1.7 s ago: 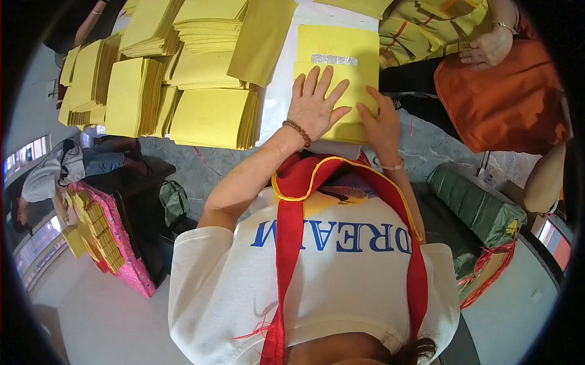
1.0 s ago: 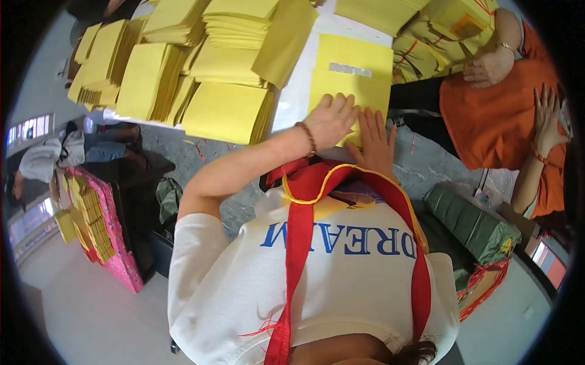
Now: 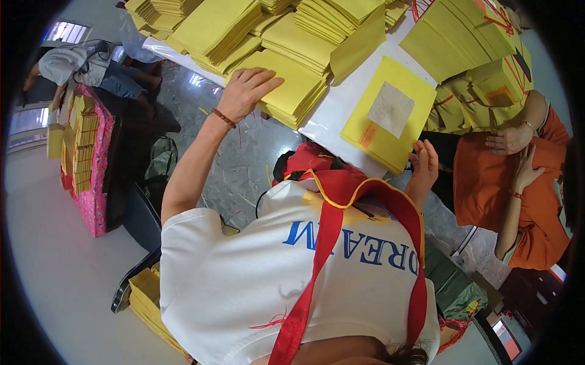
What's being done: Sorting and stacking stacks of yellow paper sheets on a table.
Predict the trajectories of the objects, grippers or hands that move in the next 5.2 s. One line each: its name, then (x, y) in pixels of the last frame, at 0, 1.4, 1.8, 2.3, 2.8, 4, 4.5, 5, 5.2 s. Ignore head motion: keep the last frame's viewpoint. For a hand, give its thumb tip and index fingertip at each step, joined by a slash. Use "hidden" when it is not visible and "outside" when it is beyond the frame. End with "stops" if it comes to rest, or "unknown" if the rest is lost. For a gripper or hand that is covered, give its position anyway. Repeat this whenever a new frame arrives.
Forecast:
stack of folded yellow paper: (282, 89) (276, 85) (276, 87) (276, 87) (268, 90) (316, 50) outside outside outside
left hand: (262, 90)/(280, 77) (263, 93)/(252, 89) (271, 93)/(260, 88) (266, 91)/(257, 89) (257, 96)/(248, 89) (302, 66)/(281, 19) unknown
right hand: (425, 151)/(426, 140) (289, 123)/(291, 111) (299, 111)/(307, 87) (299, 110)/(306, 88) (297, 113)/(300, 90) (335, 68)/(350, 29) (425, 60)/(421, 49) (425, 98)/(424, 95) (423, 99)/(423, 96)

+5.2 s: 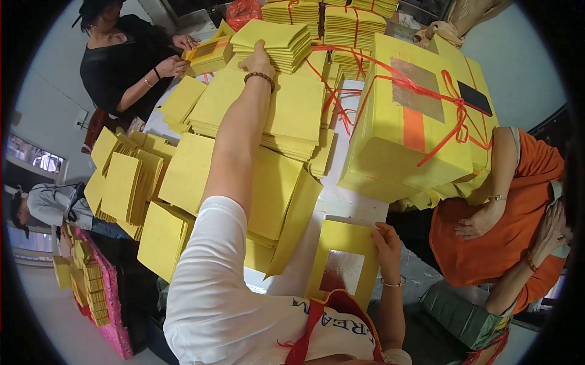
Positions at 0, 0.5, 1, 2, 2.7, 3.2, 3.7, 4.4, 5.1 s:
stack of yellow sheets with silver foil squares: (344, 267) (344, 267) (344, 267) (342, 262) (346, 254) (346, 259) (346, 256) (349, 231) (349, 231)
folded yellow paper sheets: hidden hidden hidden hidden hidden hidden hidden (340, 284) (342, 272)
left hand: (264, 39)/(247, 59) (267, 26)/(240, 48) (279, 23)/(272, 12) (315, 267)/(311, 245) (308, 259)/(318, 244) (324, 298)/(328, 281) (316, 297)/(325, 285) (317, 279)/(318, 272) (312, 273)/(311, 273)
right hand: (375, 233)/(375, 226) (375, 232)/(376, 225) (395, 235)/(396, 226) (367, 271)/(376, 253) (373, 272)/(383, 253) (357, 294)/(377, 271) (350, 301)/(360, 280) (360, 290)/(379, 272) (380, 278)/(379, 265)

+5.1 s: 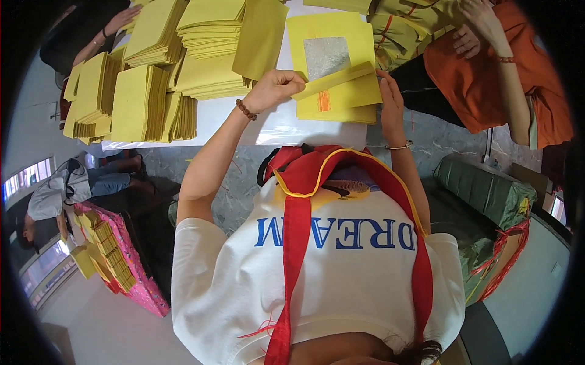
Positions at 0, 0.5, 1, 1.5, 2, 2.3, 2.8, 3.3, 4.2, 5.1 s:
left hand: (300, 86)/(300, 91) (301, 86)/(302, 89) (300, 95)/(309, 82) (306, 98)/(304, 96) (295, 108)/(305, 98) (300, 108)/(304, 101) (301, 78)/(295, 88) (300, 77)/(294, 85) (346, 97)/(352, 72) (335, 100)/(347, 79)
right hand: (381, 81)/(376, 71) (362, 76)/(368, 56) (378, 106)/(382, 97) (366, 109)/(363, 101) (367, 119)/(367, 107) (365, 119)/(364, 108) (366, 90)/(375, 74) (364, 86)/(372, 74) (355, 96)/(365, 77) (347, 113)/(351, 91)

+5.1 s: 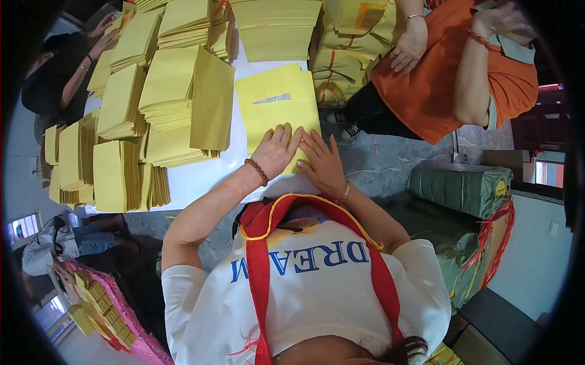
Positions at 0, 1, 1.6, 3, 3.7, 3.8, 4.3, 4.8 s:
stack of yellow sheets with silver foil squares: (274, 91) (274, 91) (274, 91) (283, 119) stops
folded yellow paper sheets: (284, 128) (204, 189) (199, 188) stops
left hand: (287, 151)/(296, 129) (207, 207)/(211, 192) (211, 205)/(210, 190) (259, 148)/(254, 128) (259, 144)/(251, 127) (258, 143)/(249, 127) (245, 141)/(249, 132) (240, 142)/(247, 131)
right hand: (300, 162)/(300, 140) (300, 145)/(299, 125) (311, 138)/(309, 118) (322, 141)/(322, 127) (319, 134)/(322, 119) (317, 136)/(321, 119) (318, 129)/(322, 113) (325, 124)/(322, 112)

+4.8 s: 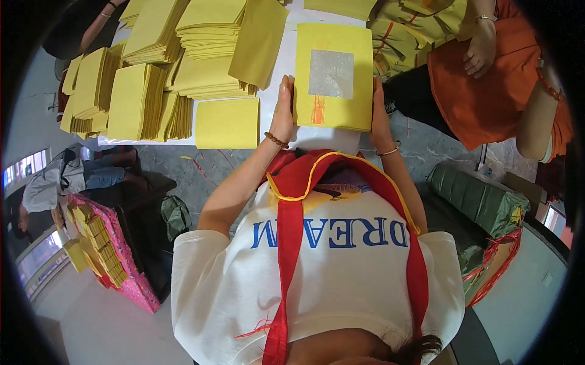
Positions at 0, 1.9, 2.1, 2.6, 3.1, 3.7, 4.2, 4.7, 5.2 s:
stack of yellow sheets with silver foil squares: (333, 78) (335, 53) stops
folded yellow paper sheets: hidden (335, 106) (335, 105) (333, 101) (333, 102) (338, 98) (336, 90) stops
left hand: (283, 86)/(290, 78) (307, 113)/(306, 109) (306, 113)/(305, 109) (305, 107)/(305, 106) (309, 117)/(310, 107) (295, 99)/(310, 91) (302, 88)/(297, 94) (303, 85)/(294, 92) (338, 96)/(341, 74)
right hand: (376, 89)/(373, 77) (352, 132)/(353, 106) (352, 133)/(353, 107) (353, 128)/(356, 99) (356, 113)/(357, 101) (366, 105)/(369, 87) (356, 111)/(356, 99) (360, 102)/(362, 88) (360, 102)/(364, 88)

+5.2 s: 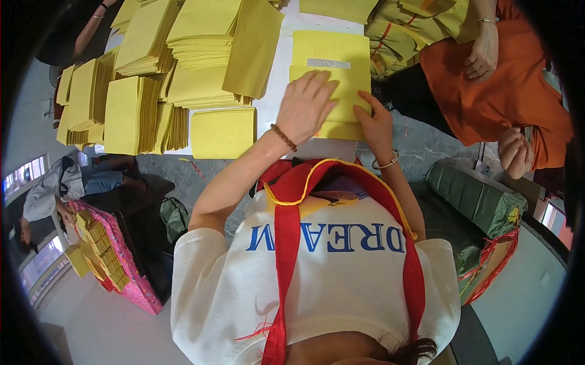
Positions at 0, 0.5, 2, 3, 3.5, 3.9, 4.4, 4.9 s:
stack of yellow sheets with silver foil squares: (331, 55) (331, 55) (331, 55) (331, 55) (329, 86) stops
folded yellow paper sheets: (332, 95) (330, 97) (222, 135) stops
left hand: (333, 105)/(336, 82) (338, 114)/(339, 89) (217, 148)/(222, 131) (233, 151)/(224, 132) (292, 129)/(292, 116) (294, 134)/(295, 118) (301, 133)/(307, 120) (302, 133)/(311, 120)
right hand: (356, 108)/(360, 93) (335, 142)/(343, 115) (374, 111)/(370, 97) (363, 115)/(364, 101) stops

